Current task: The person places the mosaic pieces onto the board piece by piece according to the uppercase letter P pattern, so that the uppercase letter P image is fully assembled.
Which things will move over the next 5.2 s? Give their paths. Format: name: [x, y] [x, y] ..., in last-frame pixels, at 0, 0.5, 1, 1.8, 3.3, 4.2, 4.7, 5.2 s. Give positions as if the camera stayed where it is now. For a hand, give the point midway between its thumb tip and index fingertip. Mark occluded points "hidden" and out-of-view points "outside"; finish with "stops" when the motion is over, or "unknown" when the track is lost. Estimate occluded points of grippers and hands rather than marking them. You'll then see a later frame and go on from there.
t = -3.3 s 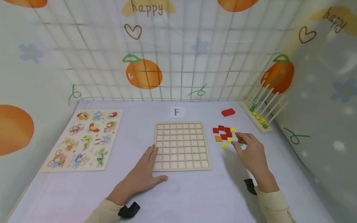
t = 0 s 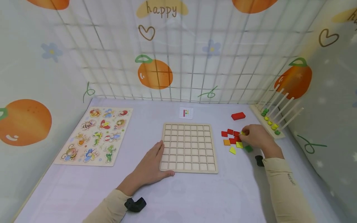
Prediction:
yellow mosaic tile: [243, 133] [229, 129] [209, 126] [195, 130] stops
right hand: [240, 135] [226, 131] [207, 129] [193, 132] [190, 133] [215, 132] [225, 143] [225, 144]

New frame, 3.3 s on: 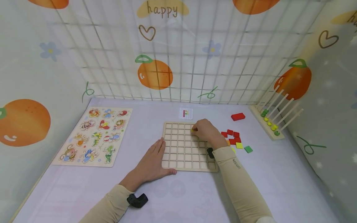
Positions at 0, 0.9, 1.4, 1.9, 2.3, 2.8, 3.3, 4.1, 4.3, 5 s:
orange square tile: [226, 143] [226, 143] [226, 143] [226, 143] [225, 142] [215, 136] [196, 131] [188, 130] stops
right hand: [190, 133] [214, 132] [225, 144] [225, 145] [226, 145] [215, 138] [197, 134] [187, 133] stops

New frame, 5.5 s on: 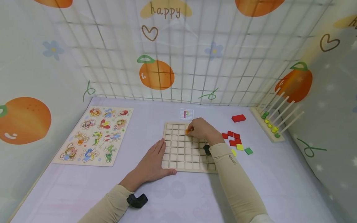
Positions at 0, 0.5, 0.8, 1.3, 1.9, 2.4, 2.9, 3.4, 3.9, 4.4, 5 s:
red square tile: [225, 136] [225, 136] [225, 136] [225, 135] [225, 136] [219, 132] [207, 132] [200, 131] [190, 129] [182, 130] [182, 131]
right hand: [186, 133] [196, 130] [213, 132] [223, 136] [224, 138] [218, 135] [206, 134] [200, 134] [189, 132] [181, 132] [181, 133]

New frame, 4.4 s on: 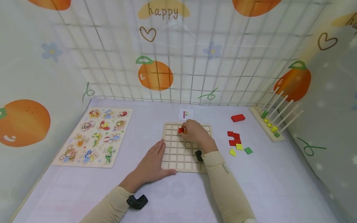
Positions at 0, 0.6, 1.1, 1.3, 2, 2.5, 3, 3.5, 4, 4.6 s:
red square tile: [230, 134] [230, 134] [230, 134] [230, 134] [230, 134] [230, 134] [230, 134] [229, 134] [227, 132] [222, 129]
right hand: [181, 132] [180, 133] [180, 132] [180, 133] [181, 131] [202, 126] [229, 133] [230, 135] [228, 135] [223, 131]

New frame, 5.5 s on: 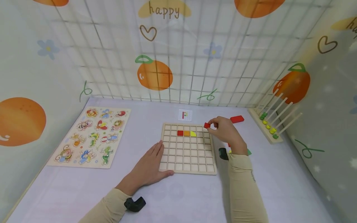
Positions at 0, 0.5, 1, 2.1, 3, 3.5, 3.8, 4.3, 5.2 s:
red square tile: [207, 125] [196, 127] [186, 130] [180, 137] stops
right hand: [207, 128] [196, 129] [186, 132] [179, 138] [179, 139] [188, 133] [208, 130] [236, 135] [236, 138]

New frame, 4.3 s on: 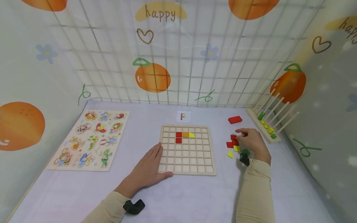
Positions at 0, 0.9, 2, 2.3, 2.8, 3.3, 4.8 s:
red square tile: [234, 137] [233, 136] [219, 130] [213, 129] [196, 132] [183, 140] [178, 146]
right hand: [234, 135] [234, 138] [220, 133] [213, 132] [196, 135] [183, 141] [195, 138]

